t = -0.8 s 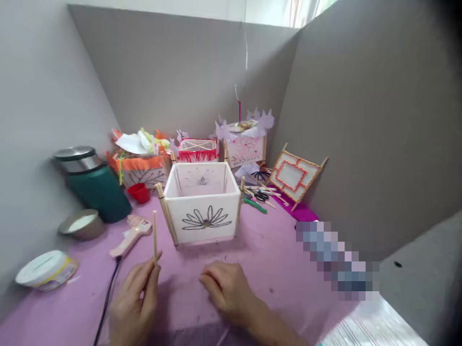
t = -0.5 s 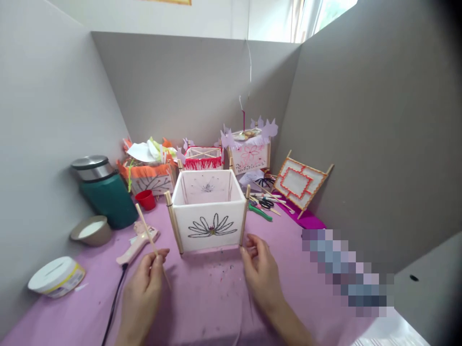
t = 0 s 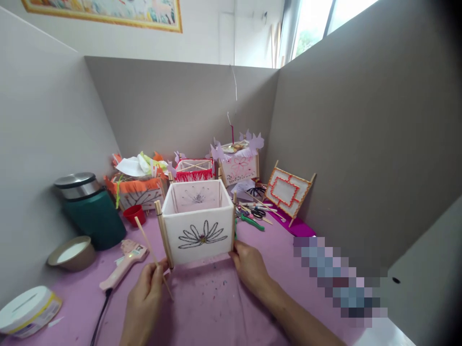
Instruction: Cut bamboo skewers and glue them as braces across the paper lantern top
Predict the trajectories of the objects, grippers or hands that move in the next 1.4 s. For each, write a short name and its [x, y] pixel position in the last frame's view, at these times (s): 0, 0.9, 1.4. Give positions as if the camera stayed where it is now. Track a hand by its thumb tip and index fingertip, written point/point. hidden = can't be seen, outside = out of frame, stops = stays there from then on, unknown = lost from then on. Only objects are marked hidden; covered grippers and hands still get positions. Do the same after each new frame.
bamboo skewer: [164, 276] [202, 291] [201, 295]
right hand: [234, 253]/[230, 254] [225, 306]/[222, 303] [227, 309]/[227, 310]

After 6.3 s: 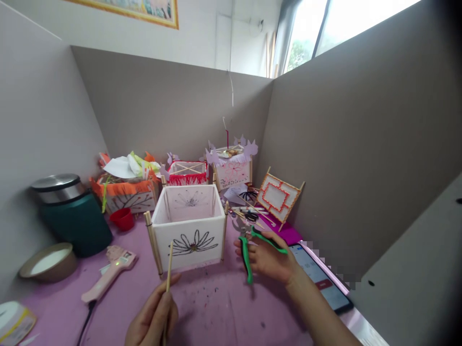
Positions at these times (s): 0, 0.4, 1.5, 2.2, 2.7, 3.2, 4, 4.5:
bamboo skewer: hidden [181, 295] [188, 332] [180, 333] [176, 339] [174, 343] stops
green and black pruning shears: [251, 240] [260, 266] [221, 299] [218, 299] [217, 304] stops
right hand: [257, 234]/[245, 241] [267, 286]/[249, 257] [232, 324]/[218, 278] [231, 325]/[215, 277] [231, 329]/[214, 283] [232, 334]/[213, 290] [229, 334]/[211, 287] [228, 335]/[211, 290]

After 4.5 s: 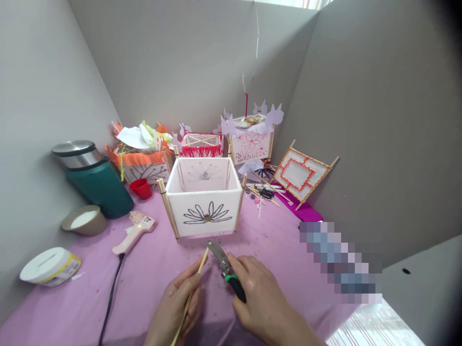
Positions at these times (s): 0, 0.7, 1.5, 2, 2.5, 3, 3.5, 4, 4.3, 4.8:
bamboo skewer: [190, 298] [189, 300] [197, 300] [191, 291] outside outside outside outside [170, 271] [168, 218]
white paper lantern with lotus drawing: [204, 198] [204, 198] [204, 198] [204, 198] [204, 198] [204, 198] [204, 198] [204, 198] [203, 198] [201, 188]
green and black pruning shears: [229, 273] [226, 273] [237, 266] [243, 276] [243, 276] [243, 269] [248, 269] [247, 271] [243, 269] [243, 269]
left hand: [204, 271]/[208, 257] [204, 271]/[208, 257] [206, 279]/[207, 260] [183, 272]/[185, 269] [217, 338]/[236, 320] [209, 299]/[219, 292] outside/[213, 325] [189, 306]/[193, 294] unknown
right hand: [240, 297]/[224, 258] [238, 296]/[223, 260] [235, 283]/[233, 254] unknown

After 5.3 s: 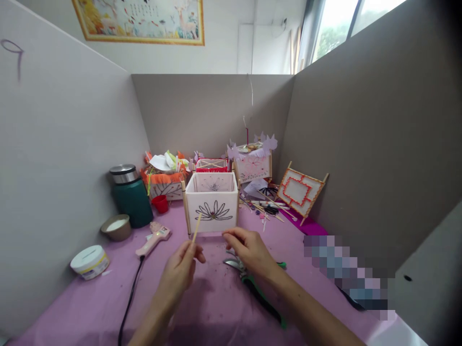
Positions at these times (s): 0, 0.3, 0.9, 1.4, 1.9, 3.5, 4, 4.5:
bamboo skewer: [191, 250] [220, 274] [228, 279] [227, 279] [226, 283] hidden [215, 296] [207, 284]
green and black pruning shears: [247, 273] [247, 273] [247, 273] [247, 273] [247, 273] [247, 273] [249, 271] [258, 268]
paper lantern with landscape drawing: hidden hidden [39, 193] [39, 193] [39, 193] [133, 240] [117, 250] [117, 250]
left hand: [194, 242]/[199, 254] [222, 269]/[231, 274] [225, 291]/[231, 300] [227, 292]/[224, 301] [222, 292]/[225, 302] unknown
right hand: [226, 234]/[222, 239] [226, 238]/[228, 253] [244, 235]/[247, 251] [238, 246]/[241, 257] [235, 250]/[237, 261] [174, 249]/[174, 256] [237, 275]/[241, 269] [260, 282]/[256, 271]

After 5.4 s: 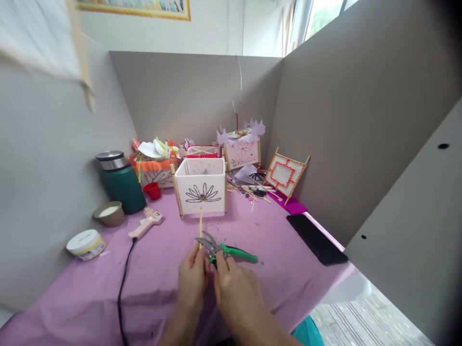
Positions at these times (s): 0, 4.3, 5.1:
bamboo skewer: [201, 245] [217, 255] [182, 243]
green and black pruning shears: [220, 252] [228, 240] [228, 240]
left hand: [210, 246]/[211, 250] [217, 270]/[219, 261] [210, 242]/[219, 244]
right hand: [221, 270]/[217, 254] [267, 204]/[266, 198] [223, 245]/[220, 251]

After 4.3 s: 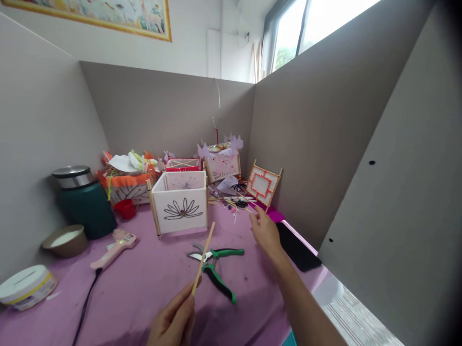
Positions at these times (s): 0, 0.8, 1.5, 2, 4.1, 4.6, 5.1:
bamboo skewer: [197, 279] [157, 270] [174, 272] [179, 271] hidden [176, 258] [191, 290]
green and black pruning shears: [210, 262] [210, 262] [202, 274] [201, 282] hidden [203, 275] [214, 290]
left hand: [197, 297]/[199, 285] [189, 266]/[199, 266] [177, 282]/[186, 279] [185, 282]/[191, 285] unknown
right hand: [247, 217]/[246, 211] [203, 267]/[200, 274] [209, 294]/[212, 298] [208, 310]/[210, 308] unknown

